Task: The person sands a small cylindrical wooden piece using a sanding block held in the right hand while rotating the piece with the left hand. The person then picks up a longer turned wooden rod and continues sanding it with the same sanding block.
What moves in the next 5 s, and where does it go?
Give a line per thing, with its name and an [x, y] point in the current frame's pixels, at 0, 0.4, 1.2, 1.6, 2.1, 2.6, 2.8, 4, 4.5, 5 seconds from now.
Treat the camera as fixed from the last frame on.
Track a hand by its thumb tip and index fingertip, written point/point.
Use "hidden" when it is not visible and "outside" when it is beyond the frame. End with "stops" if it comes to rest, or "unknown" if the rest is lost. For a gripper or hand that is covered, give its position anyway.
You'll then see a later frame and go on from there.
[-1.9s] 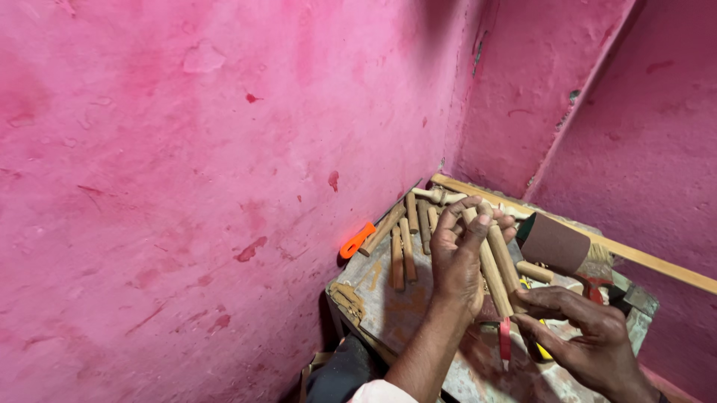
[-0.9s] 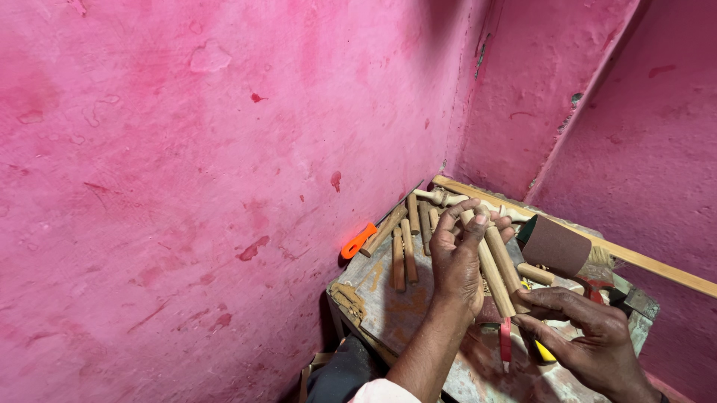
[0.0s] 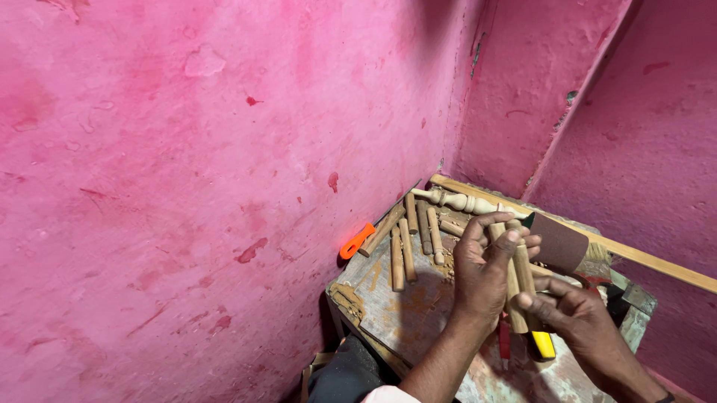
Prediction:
plain wooden dowel: [510, 280] [528, 279] [529, 283] [526, 284] [529, 284] [526, 285] [525, 286] [521, 289] [517, 287] hidden
turned wooden peg with ball tip: [524, 274] [539, 277] [536, 282] [536, 281] [538, 281] [537, 280] [536, 281] [531, 286] [532, 288] [582, 263]
left hand: [516, 230]/[513, 217] [539, 242]/[539, 220] [534, 250]/[529, 225] [536, 252]/[530, 223] [537, 253]/[529, 228] [535, 251]/[528, 223] [534, 251]/[527, 225] [531, 255]/[524, 230] [527, 252]/[507, 226] [461, 278]/[456, 276]
right hand: [529, 299]/[520, 292] [535, 306]/[522, 305] [536, 307]/[521, 307] [538, 308]/[523, 310] [539, 309]/[523, 312] [539, 309]/[524, 310] [536, 311]/[522, 313] [533, 306]/[516, 307] [534, 306]/[519, 302] [580, 280]/[565, 279]

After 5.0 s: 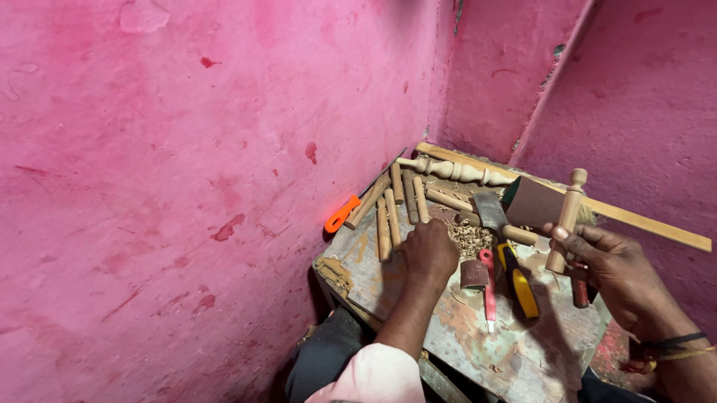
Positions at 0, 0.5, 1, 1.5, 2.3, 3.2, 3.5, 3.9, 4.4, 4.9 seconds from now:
turned wooden peg with ball tip: [567, 221] [570, 220] [567, 220] [589, 214] [553, 241] [561, 245] [563, 242] [577, 234] [569, 254] [589, 227]
small folded sandpaper piece: [474, 274] [474, 274] [479, 275] [508, 259] [492, 241] [501, 231] [509, 245] [512, 249] [511, 263] [524, 243]
left hand: [446, 243]/[441, 241] [437, 253]/[435, 251] [465, 284]/[471, 258] [517, 251]/[507, 247] [494, 222]/[507, 223] [487, 215]/[515, 216] [496, 222]/[521, 223] [493, 219]/[518, 219] [495, 220]/[524, 227] [498, 230]/[523, 240]
right hand: [565, 238]/[550, 238] [569, 234]/[550, 235] [567, 235]/[549, 236] [574, 236]/[563, 225] [521, 245]/[524, 230] [519, 251]/[521, 230] [520, 246]/[523, 227] [523, 251]/[528, 233] [519, 253]/[522, 237] [527, 242]/[534, 228]

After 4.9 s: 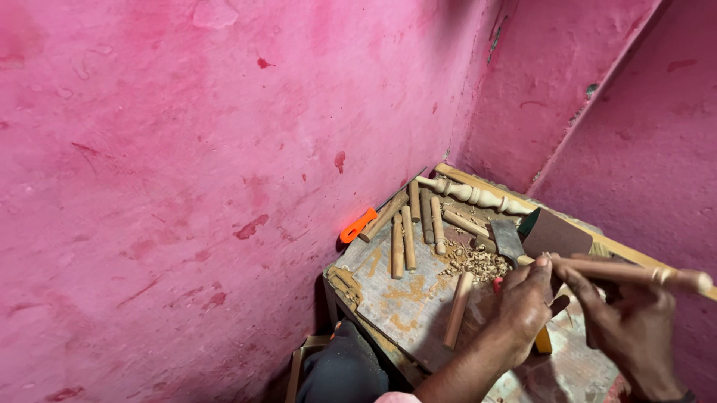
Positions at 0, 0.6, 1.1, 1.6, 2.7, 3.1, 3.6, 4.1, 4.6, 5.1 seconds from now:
turned wooden peg with ball tip: [627, 273] [626, 274] [606, 294] [614, 293] [625, 266] [546, 266] [519, 269] [531, 275] [500, 252] [523, 267]
small folded sandpaper piece: [556, 280] [554, 278] [541, 296] [539, 287] hidden hidden hidden [550, 285] [580, 300] [571, 295]
left hand: [532, 264]/[554, 277] [530, 261]/[553, 267] [522, 251]/[551, 254] [522, 251]/[549, 252] [532, 257]/[537, 257] [532, 267]/[538, 285] [519, 255]/[534, 271] [532, 258]/[546, 281] [496, 238]/[507, 242] [534, 264]/[537, 274]
right hand: [560, 279]/[568, 266] [559, 283]/[565, 269] [550, 293]/[550, 276] [556, 281]/[561, 267] [581, 280]/[571, 278] [549, 306]/[556, 296] [579, 277]/[574, 293] [570, 287]/[564, 287] [604, 279]/[581, 283] [582, 280]/[572, 282]

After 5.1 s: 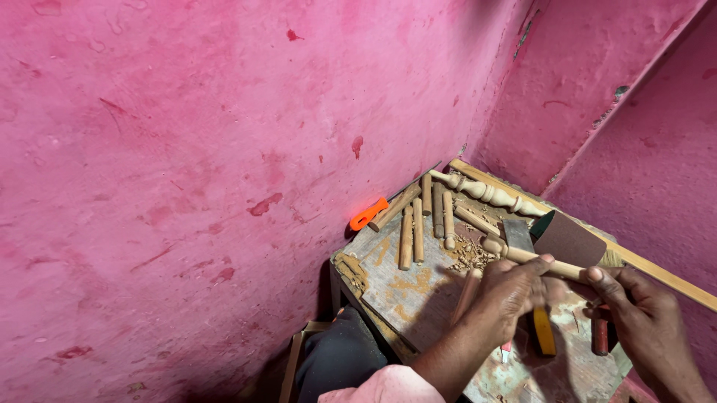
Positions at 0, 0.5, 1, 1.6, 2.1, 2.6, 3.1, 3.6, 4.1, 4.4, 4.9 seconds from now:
turned wooden peg with ball tip: [538, 262] [575, 261] [585, 256] [556, 258] [550, 262] [523, 233] [519, 238] [516, 240] [514, 242] [546, 278] [606, 277]
small folded sandpaper piece: [589, 291] [611, 274] [661, 257] [601, 259] [586, 261] [504, 318] stops
left hand: [550, 259]/[552, 269] [571, 278]/[583, 256] [607, 268]/[591, 256] [561, 274]/[551, 261] [543, 276]/[545, 262] [535, 237]/[520, 224] [551, 227]/[517, 250] [537, 223]/[515, 250] [527, 245]/[516, 246] [558, 285]/[546, 291] [607, 278]/[594, 276]
right hand: [598, 279]/[587, 280] [611, 277]/[598, 267] [638, 278]/[629, 268] [579, 297]/[589, 252] [574, 296]/[577, 258] [509, 326]/[505, 307] [578, 313]/[574, 303] [557, 315]/[561, 314] [562, 311]/[567, 304] [596, 270]/[564, 265] [639, 267]/[579, 252]

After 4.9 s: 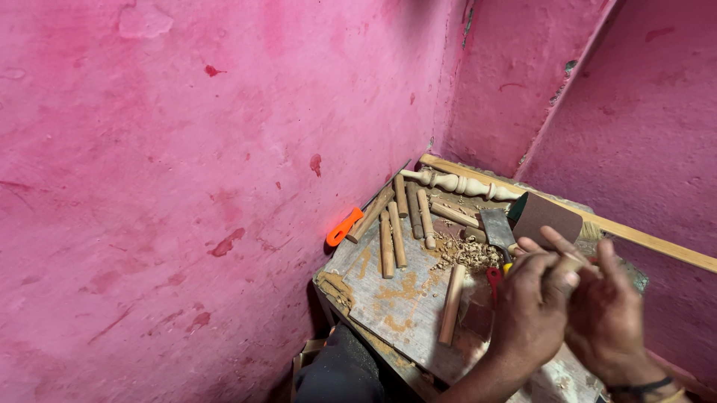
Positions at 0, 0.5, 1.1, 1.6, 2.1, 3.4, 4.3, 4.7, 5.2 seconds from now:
turned wooden peg with ball tip: [574, 262] [575, 300] [663, 279] [516, 227] [457, 247] hidden hidden hidden [440, 279]
curled green-backed sandpaper sheet: [546, 219] [546, 219] [546, 219] [546, 219] [554, 227] [566, 232] [567, 213] [538, 224] [560, 257]
left hand: [573, 265]/[562, 263] [505, 240]/[527, 228] [605, 278]/[589, 269] [529, 234]/[522, 248] [455, 279]/[439, 268] [447, 286]/[425, 269] [505, 220]/[493, 238] [523, 214]/[518, 195] [545, 224]/[550, 226]
right hand: [602, 248]/[546, 239] [553, 274]/[531, 261] [684, 231]/[637, 231] [588, 241]/[587, 233] [594, 245]/[595, 236] [608, 244]/[616, 240] [601, 237]/[596, 224] [581, 275]/[563, 249] [587, 255]/[588, 229]

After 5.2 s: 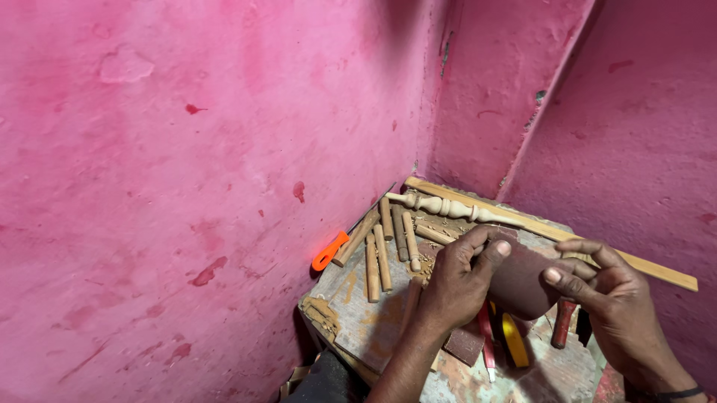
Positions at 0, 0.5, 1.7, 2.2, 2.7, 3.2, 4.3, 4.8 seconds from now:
curled green-backed sandpaper sheet: [523, 278] [512, 331] [505, 254] [502, 329] [498, 325] [491, 341] [519, 320] [486, 343]
left hand: [509, 246]/[515, 247] [525, 270]/[527, 288] [459, 222]/[442, 197] [522, 286]/[518, 282] [526, 305]/[514, 294] [523, 305]/[514, 304] [523, 304]/[524, 292] [522, 318]/[518, 309]
right hand: [555, 273]/[555, 247] [546, 297]/[540, 270] [571, 278]/[559, 271] [556, 282]/[540, 285] [548, 291]/[535, 290] [532, 301]/[530, 304] [547, 291]/[535, 301] [538, 307]/[537, 312]

